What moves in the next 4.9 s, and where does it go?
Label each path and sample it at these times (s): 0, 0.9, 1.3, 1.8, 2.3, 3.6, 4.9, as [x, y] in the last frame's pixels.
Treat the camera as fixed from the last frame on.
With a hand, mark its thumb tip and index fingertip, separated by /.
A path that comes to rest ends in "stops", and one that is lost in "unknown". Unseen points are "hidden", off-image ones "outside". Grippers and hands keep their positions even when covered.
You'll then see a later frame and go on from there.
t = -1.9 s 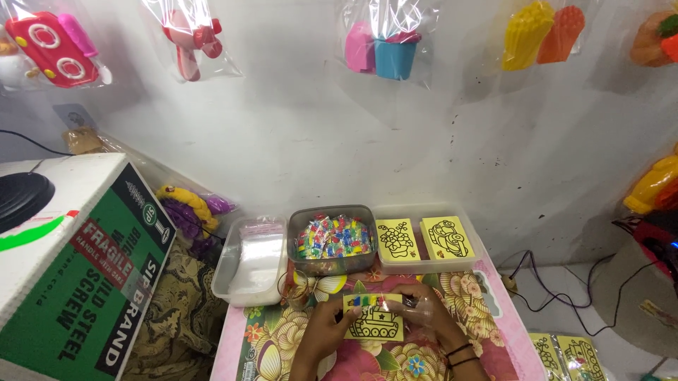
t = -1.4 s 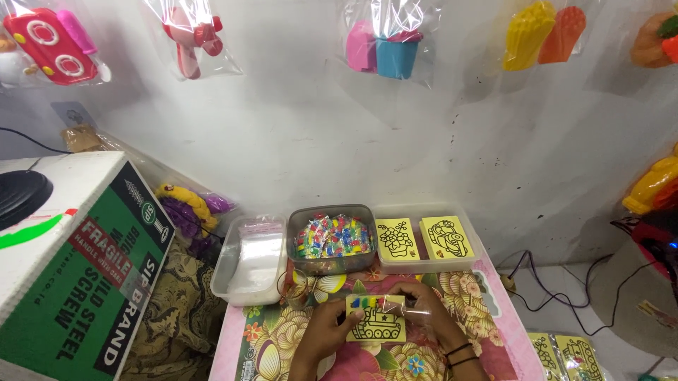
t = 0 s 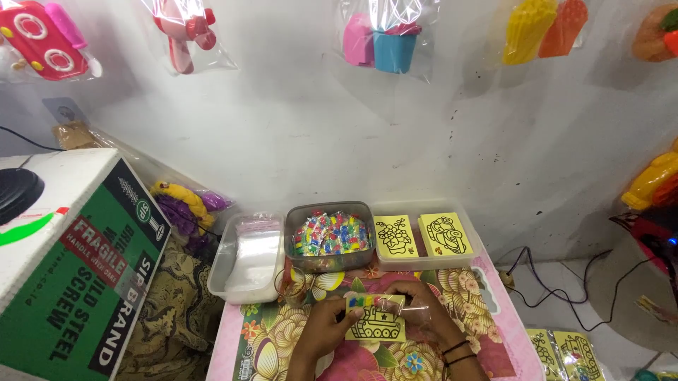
yellow tank picture card with colour packets in a clear sleeve: [375, 317] [374, 316] [369, 304] [363, 297] [362, 296] [360, 295] hidden
left hand: [360, 313]/[355, 317] [359, 309]/[355, 316] [352, 300]/[354, 307] [346, 295]/[348, 304] [344, 295]/[349, 302] [341, 296]/[348, 297] unknown
right hand: [380, 306]/[381, 302] [381, 304]/[379, 301] [396, 285]/[392, 283] [414, 272]/[402, 283] [414, 268]/[402, 279] [440, 269]/[428, 272] [302, 302]/[295, 289]

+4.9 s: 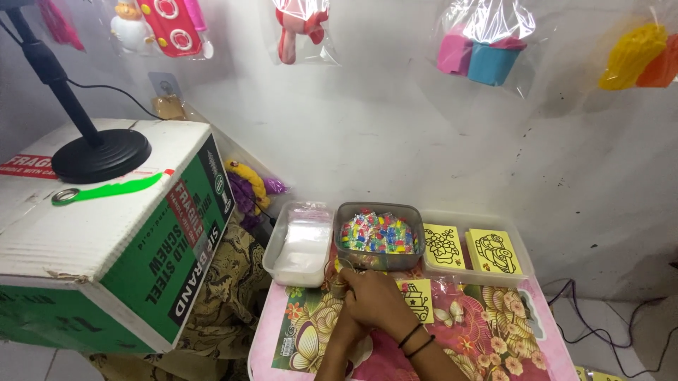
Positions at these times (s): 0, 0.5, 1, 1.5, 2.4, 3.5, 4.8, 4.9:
right hand: [353, 295]/[346, 281] [350, 296]/[345, 276] [350, 300]/[347, 282] [353, 292]/[350, 283] [366, 296]/[362, 292] [489, 287]/[485, 288] [467, 289]/[468, 288] [467, 288]/[468, 286]

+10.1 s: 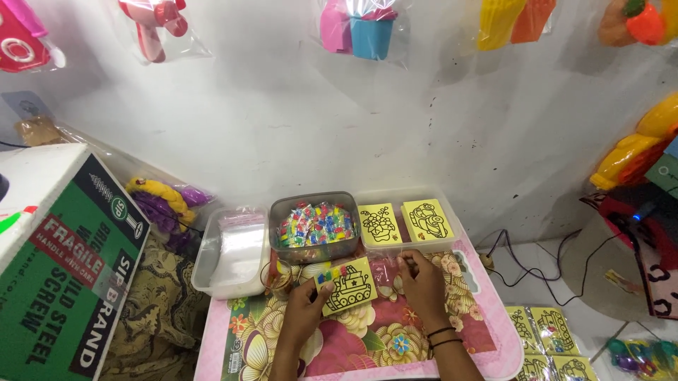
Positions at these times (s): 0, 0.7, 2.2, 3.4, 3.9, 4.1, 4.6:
right hand: [399, 264]/[399, 261] [395, 264]/[396, 259] [387, 282]/[378, 274] [378, 286]/[382, 285] [380, 284]/[380, 283] [380, 285]/[379, 283] [385, 278]/[384, 281]

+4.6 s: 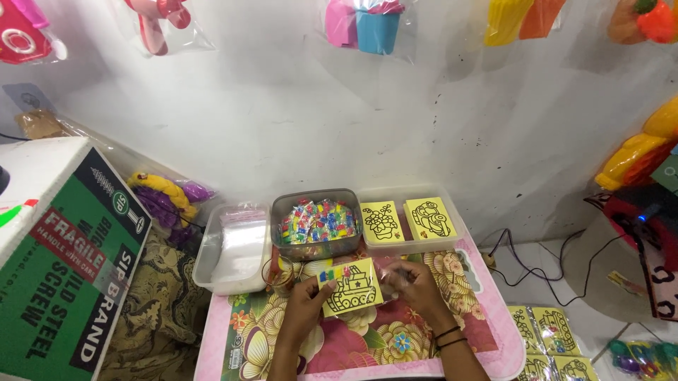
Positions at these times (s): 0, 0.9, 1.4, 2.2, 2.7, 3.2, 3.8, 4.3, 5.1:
left hand: [333, 285]/[339, 287] [327, 279]/[334, 279] [326, 279]/[334, 279] [335, 286]/[339, 291] [337, 285]/[345, 285] [347, 301]/[343, 279] [347, 299]/[344, 278] [348, 299]/[345, 279] [354, 293]/[342, 282]
right hand: [386, 276]/[386, 280] [398, 296]/[406, 316] [385, 303]/[378, 318] [374, 294]/[385, 313] [384, 282]/[378, 271] [379, 283]/[373, 275] [376, 287]/[370, 277] [372, 291]/[368, 276] [373, 292]/[366, 275]

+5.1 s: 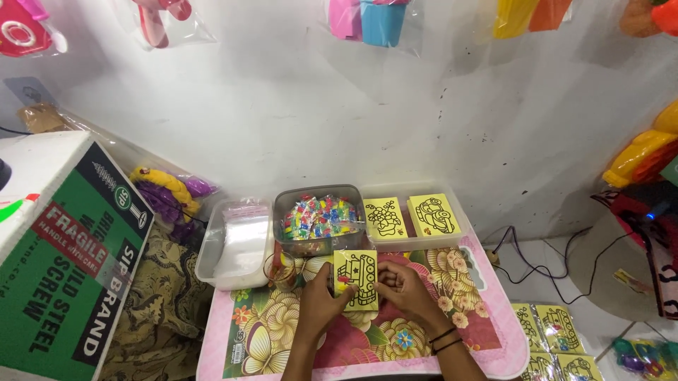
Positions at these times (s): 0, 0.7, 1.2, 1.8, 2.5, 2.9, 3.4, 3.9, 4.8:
left hand: [355, 290]/[343, 279] [367, 277]/[339, 276] [349, 278]/[351, 273] [348, 293]/[345, 269] [354, 292]/[342, 261] [353, 290]/[342, 260] [349, 296]/[345, 264] [345, 298]/[345, 264] [355, 298]/[345, 263]

